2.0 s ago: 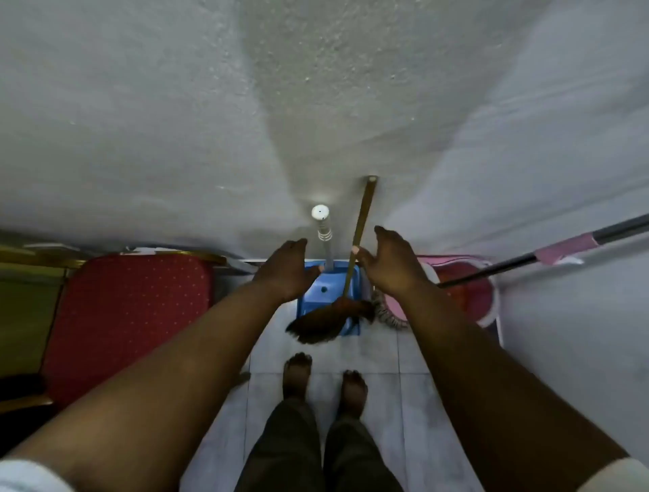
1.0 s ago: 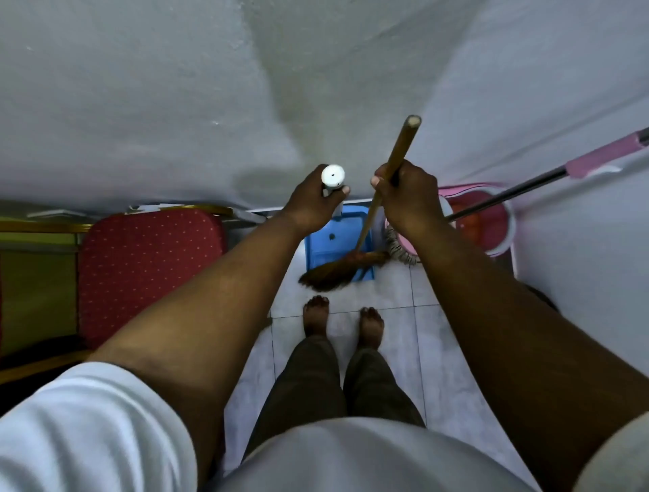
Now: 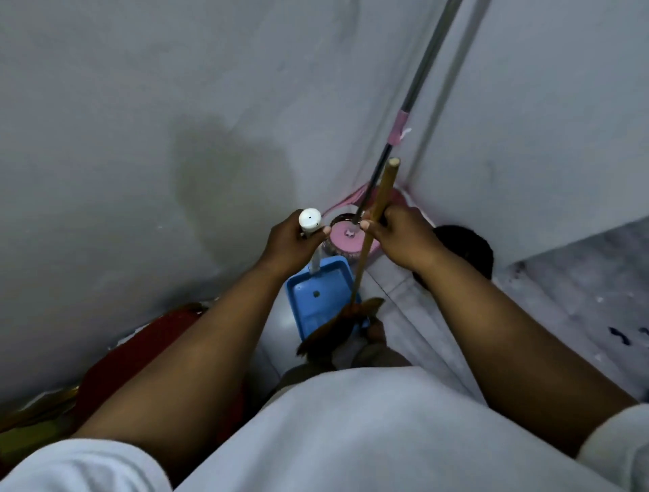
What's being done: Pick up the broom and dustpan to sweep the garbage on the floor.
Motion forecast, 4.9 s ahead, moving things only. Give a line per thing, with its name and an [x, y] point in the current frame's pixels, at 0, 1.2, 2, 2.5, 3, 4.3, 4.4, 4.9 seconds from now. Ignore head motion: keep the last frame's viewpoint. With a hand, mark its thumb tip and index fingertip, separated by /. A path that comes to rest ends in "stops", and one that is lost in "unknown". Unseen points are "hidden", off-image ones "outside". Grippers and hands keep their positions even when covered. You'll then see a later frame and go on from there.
wooden-handled grass broom: [358, 279] outside outside outside outside outside outside outside
blue dustpan with long white handle: [319, 290] [505, 446] outside outside outside outside outside outside
left hand: [328, 230]/[318, 224] [546, 402]/[546, 402] outside outside outside outside outside outside
right hand: [363, 222]/[363, 225] outside outside outside outside outside outside outside

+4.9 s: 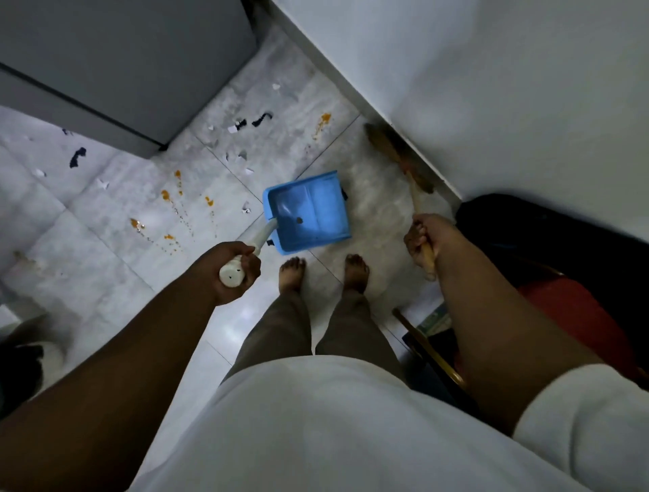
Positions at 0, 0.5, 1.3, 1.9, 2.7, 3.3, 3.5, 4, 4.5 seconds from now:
wooden-handled grass broom: [414, 191] [418, 205] [326, 209] [276, 49] [220, 91] [252, 177] [273, 207] [284, 257] [279, 255]
blue dustpan with long white handle: [302, 215] [302, 239] [224, 286] [234, 200] [222, 233] [236, 284] [241, 306] [247, 374] [247, 372]
black and white paper scraps: [244, 130] [244, 130] [244, 130] [244, 130] [244, 130] [261, 212] [265, 228] [272, 264] [272, 264]
left hand: [255, 252]/[260, 257] [257, 283]/[265, 287] [197, 346]/[208, 343] [226, 273]/[235, 273] [238, 308]/[247, 307] [255, 367]/[266, 359] [257, 387]/[268, 381] [256, 462]/[273, 434] [247, 440]/[263, 422]
right hand: [409, 223]/[419, 226] [438, 240]/[453, 243] [358, 233]/[371, 232] [301, 65]/[304, 57] [259, 92]/[260, 85] [286, 181]/[284, 179] [307, 209]/[308, 208] [327, 247]/[333, 249] [315, 249]/[317, 252]

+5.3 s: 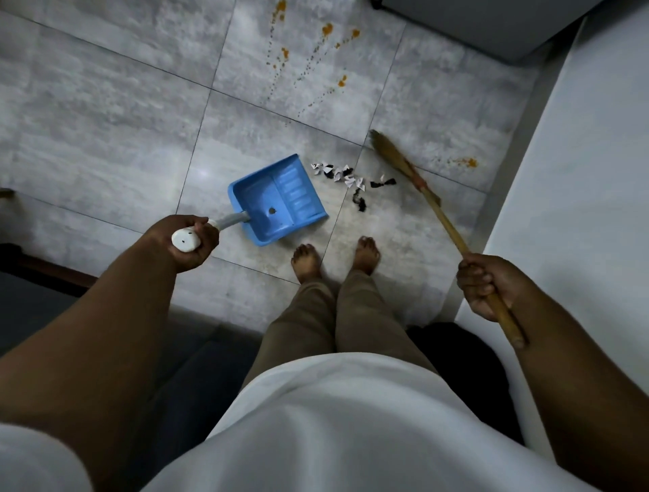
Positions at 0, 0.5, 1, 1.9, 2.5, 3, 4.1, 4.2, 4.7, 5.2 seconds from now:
wooden-handled grass broom: [438, 211] [374, 230] [414, 234] [379, 217] [350, 228] [334, 186] [302, 223] [329, 203] [429, 173] [395, 213]
blue dustpan with long white handle: [273, 204] [278, 205] [272, 212] [265, 226] [250, 226] [215, 249] [205, 252] [214, 240] [279, 208] [281, 207]
black and white paper scraps: [350, 180] [316, 187] [287, 197] [274, 214] [257, 232] [231, 257] [225, 261] [230, 251] [275, 222] [277, 221]
left hand: [230, 230]/[234, 237] [287, 229]/[282, 231] [251, 256]/[255, 251] [205, 270]/[220, 273] [199, 275]/[216, 275] [160, 315]/[189, 310] [156, 319]/[187, 311] [164, 308]/[192, 301] [241, 239]/[254, 246] [229, 244]/[241, 250]
right hand: [461, 257]/[472, 265] [400, 277]/[408, 287] [444, 283]/[454, 294] [410, 263]/[419, 270] [412, 269]/[424, 280] [365, 216]/[370, 218] [363, 249]/[371, 256] [386, 238]/[397, 245] [439, 207]/[449, 207] [441, 266]/[455, 276]

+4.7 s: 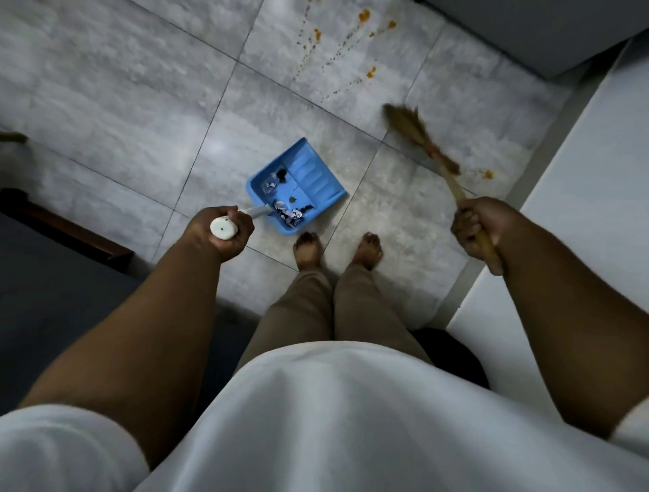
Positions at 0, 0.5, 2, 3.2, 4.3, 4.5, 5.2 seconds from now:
wooden-handled grass broom: [448, 178] [408, 213] outside outside outside outside outside
blue dustpan with long white handle: [292, 192] [294, 191] outside outside outside outside outside
black and white paper scraps: [284, 205] [286, 206] outside outside outside outside outside
left hand: [249, 217]/[262, 225] [237, 220]/[248, 228] [73, 17]/[97, 22] outside outside outside outside
right hand: [452, 214]/[463, 215] [446, 273]/[458, 284] outside outside outside outside outside

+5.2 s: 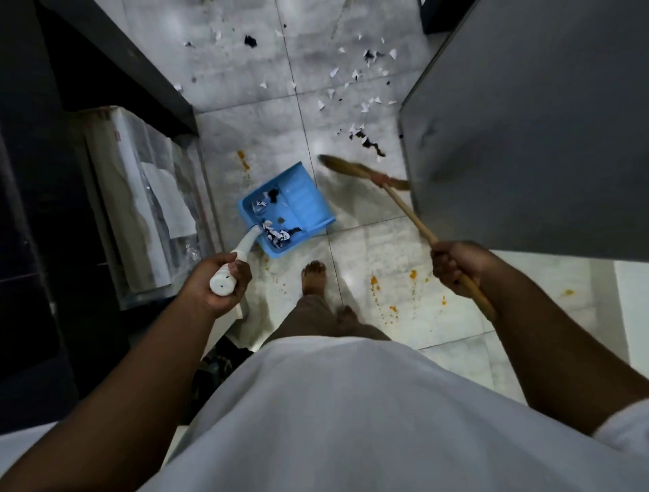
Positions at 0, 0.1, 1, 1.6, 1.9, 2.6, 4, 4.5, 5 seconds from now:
wooden-handled grass broom: [403, 205] [417, 227] [397, 80] [400, 79] [382, 29] outside outside outside outside
blue dustpan with long white handle: [282, 213] [286, 207] [317, 107] [283, 18] outside outside outside outside outside
black and white paper scraps: [274, 226] [278, 218] [311, 119] [276, 31] outside outside outside outside outside
black and white paper scraps: [360, 93] [360, 93] [357, 84] [355, 60] [355, 60] [355, 60] [343, 66] [335, 75] [335, 75]
left hand: [238, 257]/[244, 256] [242, 247]/[247, 247] [264, 152]/[275, 152] [233, 54]/[240, 69] [219, 7]/[231, 38] outside outside outside [231, 13]/[240, 28]
right hand: [432, 251]/[442, 256] [444, 269]/[455, 275] [416, 111]/[421, 108] [428, 119]/[439, 113] [401, 65]/[409, 57] outside outside outside outside

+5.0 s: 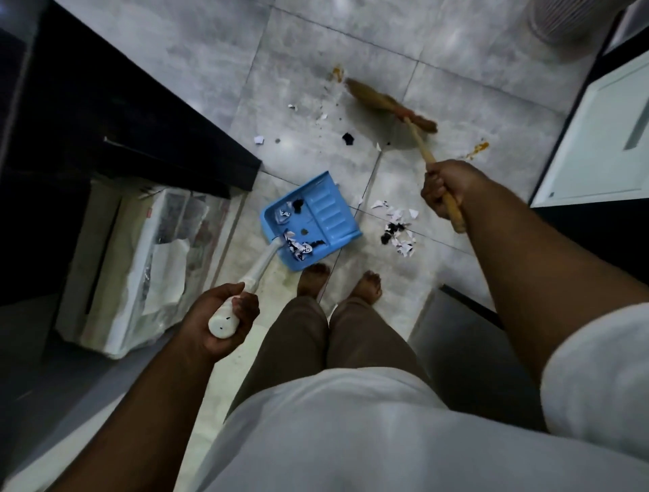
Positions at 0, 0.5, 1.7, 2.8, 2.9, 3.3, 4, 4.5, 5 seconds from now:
wooden-handled grass broom: [419, 140] [420, 224] [351, 138] [351, 189] [361, 208] [371, 192] [387, 244] [405, 239] [447, 306]
blue dustpan with long white handle: [305, 224] [299, 224] [265, 228] [248, 240] [243, 244] [244, 237] [244, 245] [266, 242] [293, 236]
black and white paper scraps: [297, 238] [292, 238] [258, 241] [240, 255] [237, 258] [238, 252] [237, 260] [255, 253] [279, 247]
black and white paper scraps: [398, 229] [398, 229] [398, 229] [398, 229] [398, 229] [398, 229] [398, 229] [398, 229] [393, 244]
left hand: [249, 288]/[255, 293] [244, 280]/[248, 282] [218, 291]/[222, 295] [196, 300]/[210, 300] [192, 303]/[206, 302] [190, 301]/[206, 298] [191, 303]/[208, 299] [203, 286]/[213, 289] [223, 260]/[234, 263]
right hand: [425, 173]/[431, 174] [446, 272]/[456, 281] [372, 180]/[372, 180] [374, 225]/[371, 231] [385, 245]/[383, 252] [400, 239]/[405, 247] [420, 291]/[423, 304] [428, 290]/[428, 299] [469, 384]/[482, 413]

